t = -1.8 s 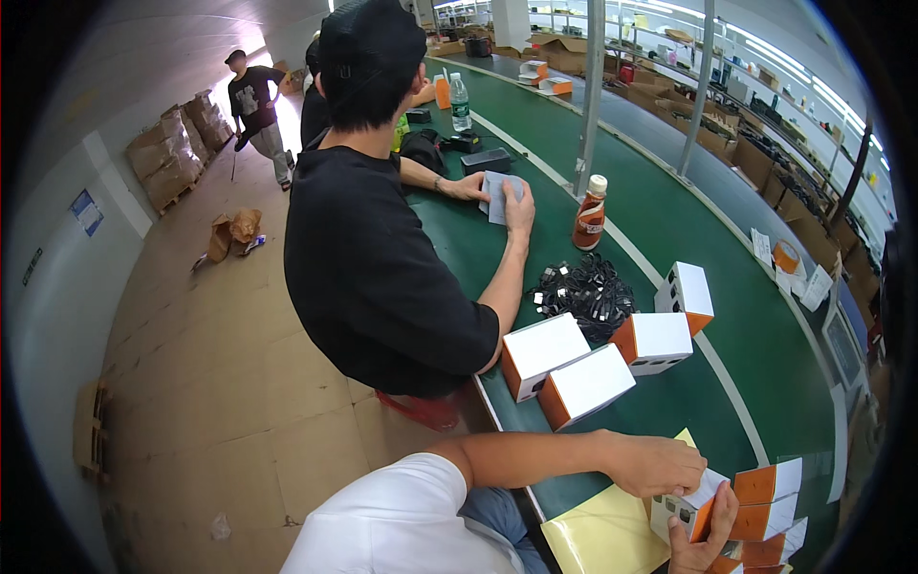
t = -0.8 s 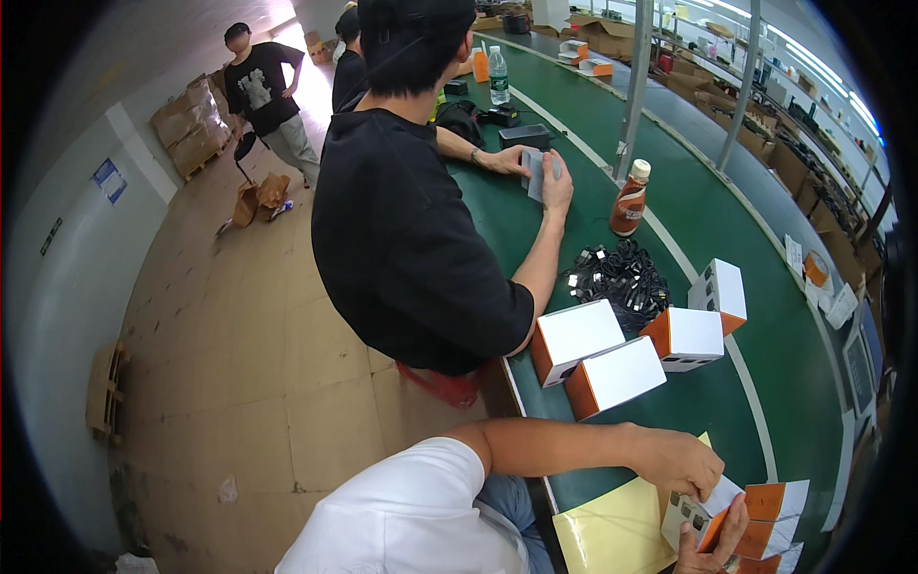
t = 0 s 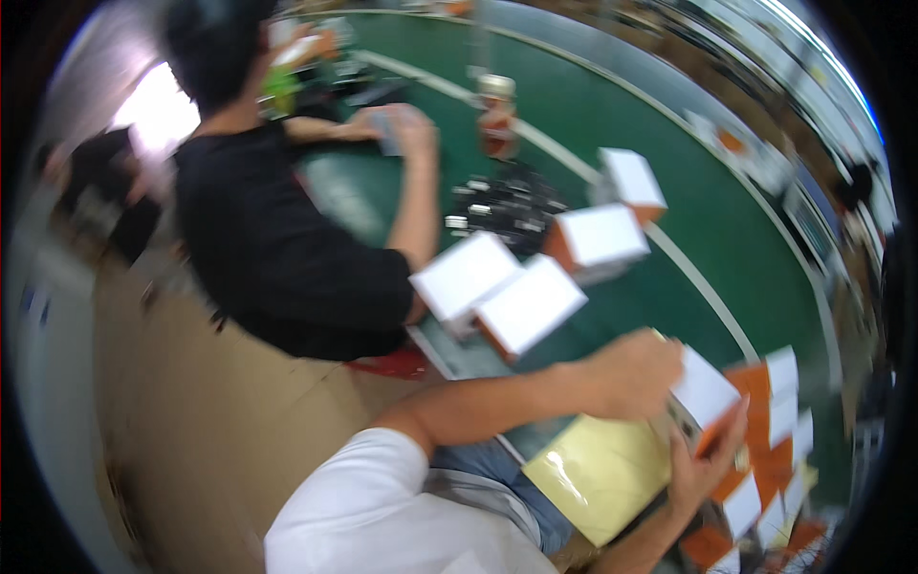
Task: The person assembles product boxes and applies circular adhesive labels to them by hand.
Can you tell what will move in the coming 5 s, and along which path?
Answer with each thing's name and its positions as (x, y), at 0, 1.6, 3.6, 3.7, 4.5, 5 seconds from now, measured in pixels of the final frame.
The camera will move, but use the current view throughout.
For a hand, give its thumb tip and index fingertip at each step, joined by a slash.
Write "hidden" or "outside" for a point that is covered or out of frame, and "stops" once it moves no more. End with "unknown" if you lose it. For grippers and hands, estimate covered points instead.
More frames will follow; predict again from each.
white and orange product box: (700, 400) (694, 410) (690, 410) (691, 412) (668, 412) (679, 406)
left hand: (660, 400)/(658, 388) (654, 422)/(670, 421) (652, 422)/(677, 419) (653, 423)/(679, 418) (628, 407)/(642, 408) (638, 401)/(650, 402)
right hand: (679, 437)/(739, 400) (667, 442)/(733, 407) (668, 444)/(726, 398) (668, 443)/(727, 398) (653, 439)/(705, 391) (659, 434)/(714, 386)

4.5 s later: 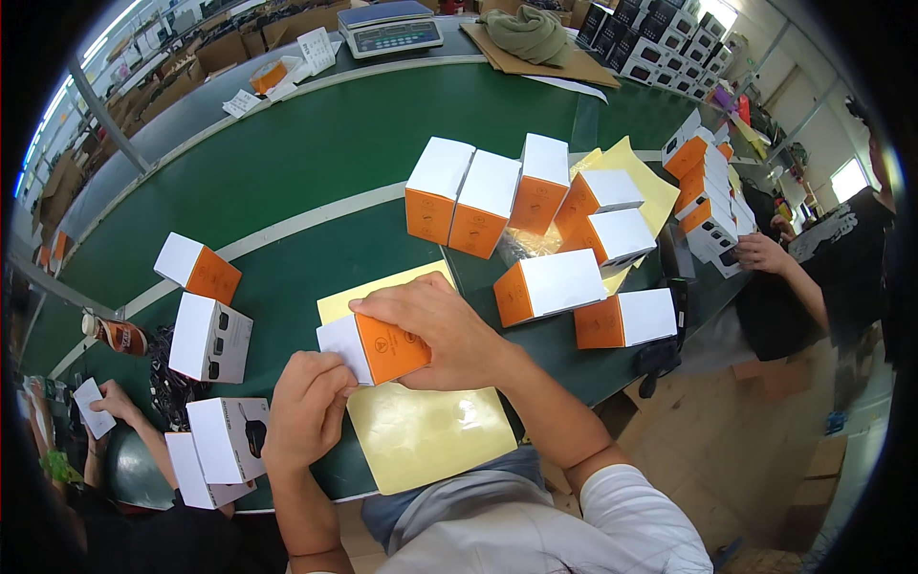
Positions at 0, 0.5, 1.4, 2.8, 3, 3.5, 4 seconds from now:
white and orange product box: (373, 349) (374, 333) (377, 329) (369, 334) (369, 338) (375, 323) (377, 337)
left hand: (351, 387)/(351, 379) (348, 375)/(347, 369) (344, 372)/(350, 362) (349, 375)/(350, 358) (346, 382)/(344, 367) (350, 364)/(348, 361) (353, 378)/(358, 369)
right hand: (403, 369)/(359, 307) (398, 362)/(365, 289) (402, 362)/(368, 286) (393, 365)/(361, 289) (392, 367)/(359, 293) (406, 359)/(375, 282) (412, 364)/(375, 289)

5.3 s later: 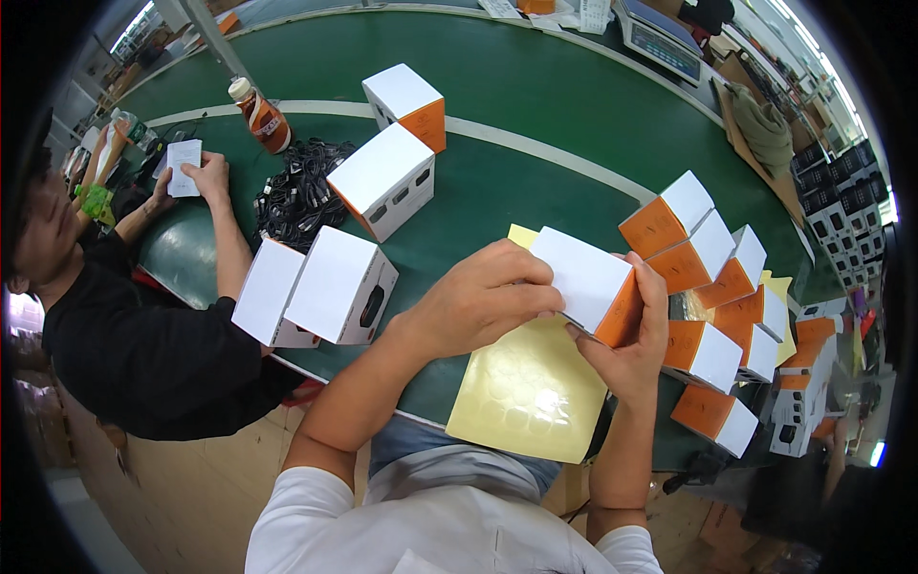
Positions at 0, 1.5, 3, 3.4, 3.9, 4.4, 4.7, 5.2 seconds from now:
white and orange product box: (587, 286) (598, 273) (590, 296) (604, 297) (600, 294) (596, 302) (611, 290) (613, 302)
left hand: (541, 312)/(556, 303) (531, 283)/(531, 274) (553, 328)/(568, 307) (571, 323)/(579, 310) (569, 318)/(574, 308) (561, 313)/(564, 302) (577, 306)/(597, 283) (582, 307)/(598, 304)
right hand: (584, 329)/(628, 258) (587, 308)/(623, 299) (581, 343)/(627, 269) (609, 338)/(656, 267) (613, 320)/(650, 248) unknown

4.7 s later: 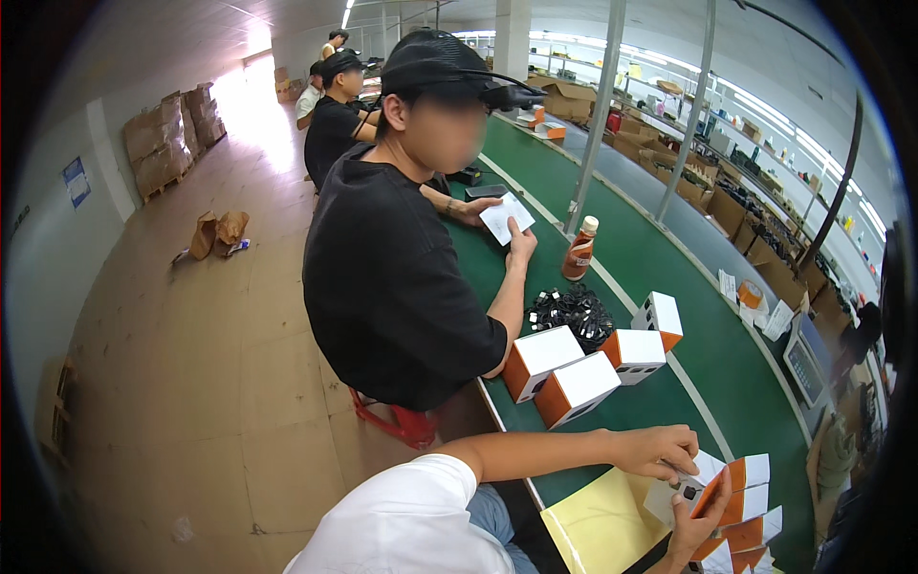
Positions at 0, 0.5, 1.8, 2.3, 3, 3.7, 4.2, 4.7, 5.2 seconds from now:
white and orange product box: (688, 491) (685, 498) (681, 493) (679, 491) (686, 484) (682, 487) (683, 484) (698, 472) (700, 474)
left hand: (671, 484)/(690, 476) (675, 485)/(682, 488) (662, 482)/(677, 476) (650, 485)/(662, 486) (666, 468)/(684, 468) (665, 475)/(684, 467) (666, 460)/(683, 460) (674, 475)/(695, 466) (668, 484)/(682, 471)
right hand: (678, 502)/(726, 469) (682, 510)/(729, 469) (658, 519)/(704, 480) (653, 517)/(695, 479) (662, 505)/(711, 471) (665, 502)/(710, 473) (662, 497)/(710, 472) (668, 501)/(730, 482) (668, 494)/(726, 488)

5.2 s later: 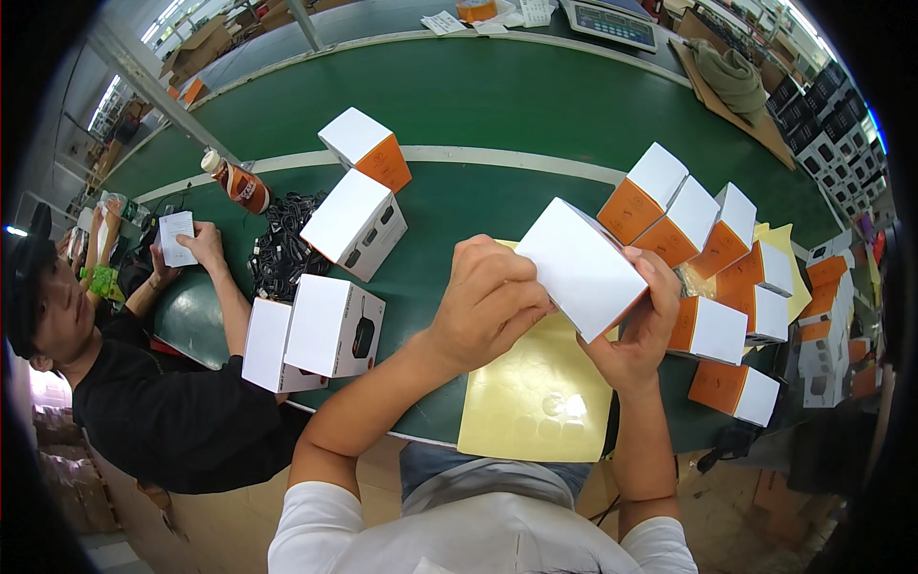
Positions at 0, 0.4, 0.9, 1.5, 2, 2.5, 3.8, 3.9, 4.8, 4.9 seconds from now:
white and orange product box: (581, 268) (582, 266) (547, 272) (579, 303) (589, 292) (574, 289) (566, 295) stops
left hand: (551, 314)/(549, 296) (551, 304)/(546, 281) (573, 345)/(524, 223) (544, 355)/(548, 255) (535, 314)/(542, 296) (519, 297)/(527, 286) (512, 306)/(519, 291) (511, 308)/(520, 294) (501, 274)/(502, 263) (511, 288)/(513, 274)
right hand: (567, 316)/(637, 265) (564, 314)/(637, 268) (521, 340)/(594, 278) (529, 350)/(644, 263) (545, 323)/(610, 279) (546, 324)/(575, 270) (543, 330)/(568, 267) (544, 329)/(565, 268) (544, 327)/(572, 259) (542, 330)/(576, 259)

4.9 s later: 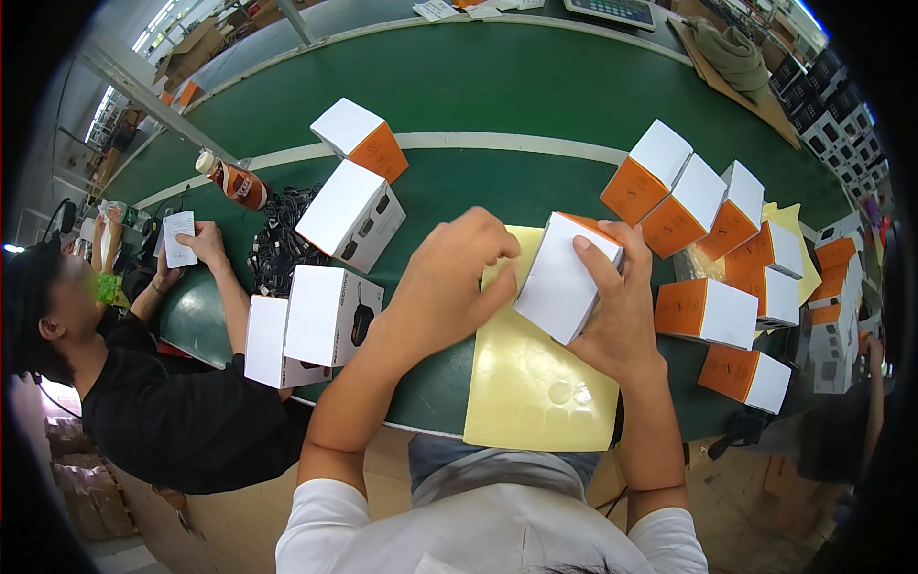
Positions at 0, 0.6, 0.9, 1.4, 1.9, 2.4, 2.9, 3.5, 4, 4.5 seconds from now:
white and orange product box: (568, 277) (562, 281) (564, 282) (562, 277) (565, 279) (561, 270) (564, 265) (565, 265) (566, 250) (575, 239)
left hand: (510, 274)/(512, 259) (509, 291)/(513, 281) (513, 285)/(515, 284) (518, 278)/(515, 271) (517, 273)/(517, 272) (516, 250)/(521, 255) (537, 263)/(531, 254) (515, 230)/(522, 241) (485, 224)/(471, 205) (538, 293)/(541, 282)
right hand: (545, 317)/(577, 242) (542, 317)/(561, 248) (548, 313)/(555, 253) (540, 324)/(576, 238) (537, 324)/(570, 244) (541, 324)/(579, 230) unknown

